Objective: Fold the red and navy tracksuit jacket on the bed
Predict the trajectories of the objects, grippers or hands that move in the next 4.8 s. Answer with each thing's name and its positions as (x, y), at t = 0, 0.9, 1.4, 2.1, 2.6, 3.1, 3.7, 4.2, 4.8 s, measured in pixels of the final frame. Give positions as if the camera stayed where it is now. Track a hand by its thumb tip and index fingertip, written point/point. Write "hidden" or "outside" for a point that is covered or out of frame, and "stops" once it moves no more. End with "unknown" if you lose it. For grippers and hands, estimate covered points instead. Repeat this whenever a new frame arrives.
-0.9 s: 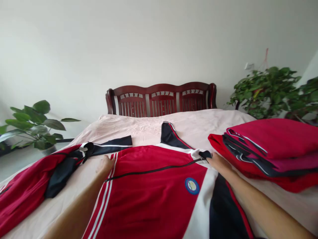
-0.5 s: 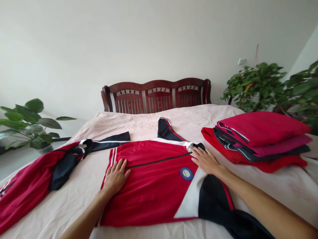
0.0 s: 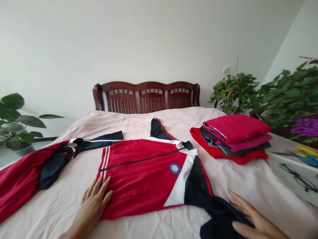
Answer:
left hand: (108, 193)/(112, 179) (105, 220)/(114, 216) (112, 215)/(117, 212) (129, 158)/(130, 156) (125, 156)/(122, 150) (130, 156)/(127, 150) (104, 170)/(103, 163) (98, 181)/(94, 173) (124, 227)/(134, 221)

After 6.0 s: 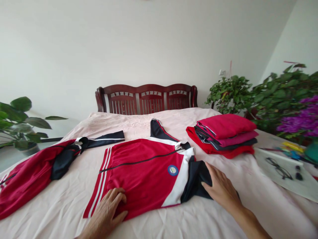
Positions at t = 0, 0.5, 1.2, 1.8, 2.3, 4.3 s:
red and navy tracksuit jacket: (152, 171) (151, 172) (151, 172) (151, 171) (153, 162) (151, 161)
left hand: (125, 210)/(125, 205) (123, 194)/(124, 196) (109, 216)/(116, 194) (93, 212)/(98, 204) (104, 166)/(105, 164) (124, 177)/(128, 170)
right hand: (206, 181)/(205, 163) (235, 178)/(224, 177) (200, 178)/(195, 174) (226, 189)/(211, 183) (186, 138)/(183, 140) (194, 125)/(194, 128)

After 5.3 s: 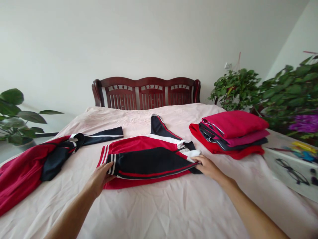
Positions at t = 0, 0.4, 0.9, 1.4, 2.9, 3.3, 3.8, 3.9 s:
red and navy tracksuit jacket: (152, 161) (151, 161) (152, 162) (152, 163) (151, 164) (149, 184) (150, 179) (150, 179)
left hand: (115, 164)/(115, 163) (109, 169)/(108, 170) (101, 171)/(101, 175) unknown
right hand: (197, 164)/(189, 158) (199, 165)/(191, 158) (200, 168)/(190, 161) (204, 168)/(195, 158) (188, 170)/(179, 169) (197, 200)/(180, 184) (158, 159)/(157, 150) (163, 156)/(161, 148)

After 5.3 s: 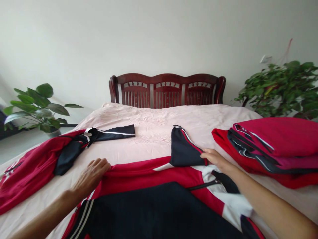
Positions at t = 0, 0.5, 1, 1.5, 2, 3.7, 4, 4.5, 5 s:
red and navy tracksuit jacket: (161, 198) (162, 199) (164, 195) (171, 197) (170, 198) (162, 197) (162, 202) stops
left hand: (106, 170)/(108, 172) (100, 176)/(108, 178) (140, 189)/(146, 178) (158, 148)/(165, 155) (167, 175)/(167, 173) (103, 166)/(103, 159) (117, 177)/(118, 164) (118, 181)/(120, 167) (113, 189)/(117, 176)
right hand: (198, 151)/(199, 152) (198, 160)/(198, 160) (185, 144)/(185, 143) (188, 158)/(180, 158) (187, 155)/(180, 154) (178, 165)/(178, 154) (185, 159)/(190, 152) (167, 170)/(171, 155) (160, 190)/(163, 173)

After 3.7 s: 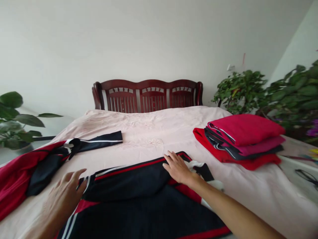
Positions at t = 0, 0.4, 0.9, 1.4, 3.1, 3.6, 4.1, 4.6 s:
red and navy tracksuit jacket: (149, 198) (149, 203) (149, 203) (149, 203) (143, 232) outside outside (140, 235)
left hand: (87, 177)/(87, 169) (104, 187)/(104, 173) (104, 189)/(106, 175) (98, 199)/(103, 185) (65, 224)/(65, 211) (88, 224)/(88, 202) (89, 228)/(88, 204) (65, 213)/(71, 204)
right hand: (164, 164)/(164, 155) (171, 159)/(175, 151) (153, 171)/(157, 157) (148, 192)/(150, 175) (189, 225)/(171, 200) (230, 221)/(206, 206) unknown

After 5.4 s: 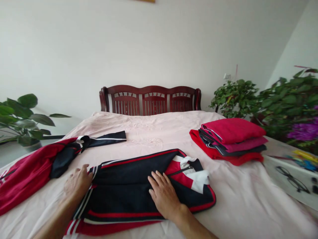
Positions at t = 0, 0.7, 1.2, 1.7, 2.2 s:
left hand: (93, 168)/(90, 165) (113, 174)/(108, 164) (112, 174)/(108, 164) (115, 175)/(109, 164) (106, 177)/(105, 166)
right hand: (150, 190)/(147, 177) (177, 149)/(174, 146) (177, 148)/(176, 149) (166, 152)/(167, 148) (154, 170)/(156, 161)

